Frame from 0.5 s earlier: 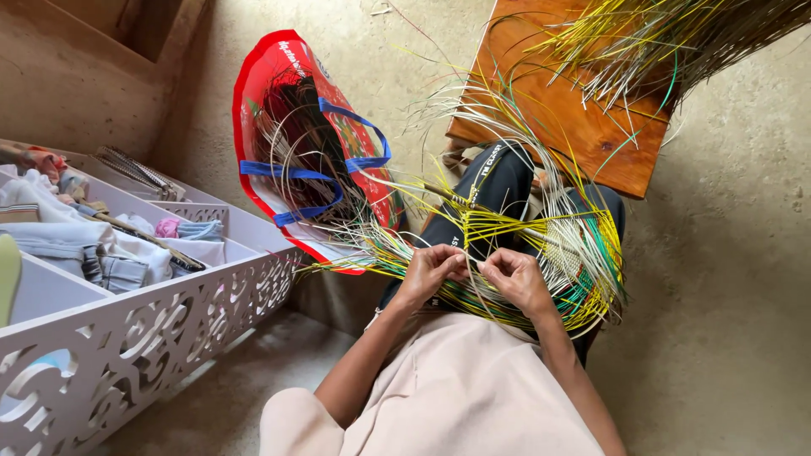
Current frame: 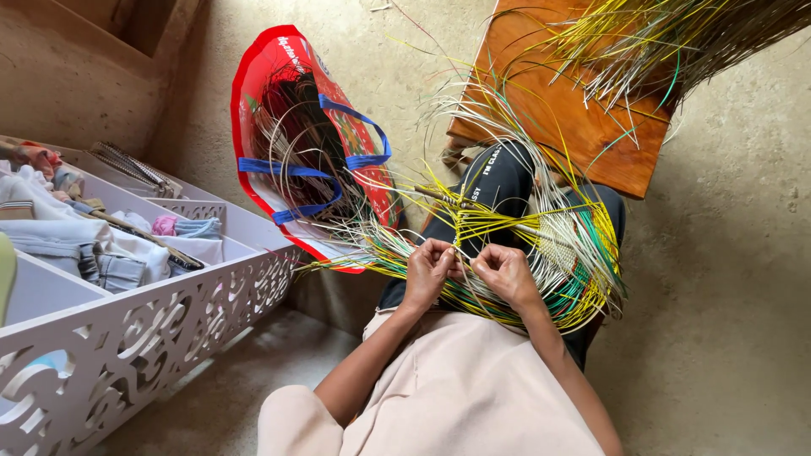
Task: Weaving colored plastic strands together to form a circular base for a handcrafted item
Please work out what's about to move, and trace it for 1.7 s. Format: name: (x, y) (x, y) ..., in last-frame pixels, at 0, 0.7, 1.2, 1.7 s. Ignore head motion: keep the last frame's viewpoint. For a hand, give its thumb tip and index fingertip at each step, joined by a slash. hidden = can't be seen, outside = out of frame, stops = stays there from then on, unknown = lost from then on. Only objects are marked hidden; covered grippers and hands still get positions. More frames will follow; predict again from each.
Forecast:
left hand: (449, 250)/(451, 248) (467, 258)/(464, 242) (466, 251)/(464, 240) (460, 248)/(459, 247)
right hand: (475, 265)/(479, 273) (459, 241)/(456, 231) (486, 229)/(484, 223) (475, 234)/(472, 226)

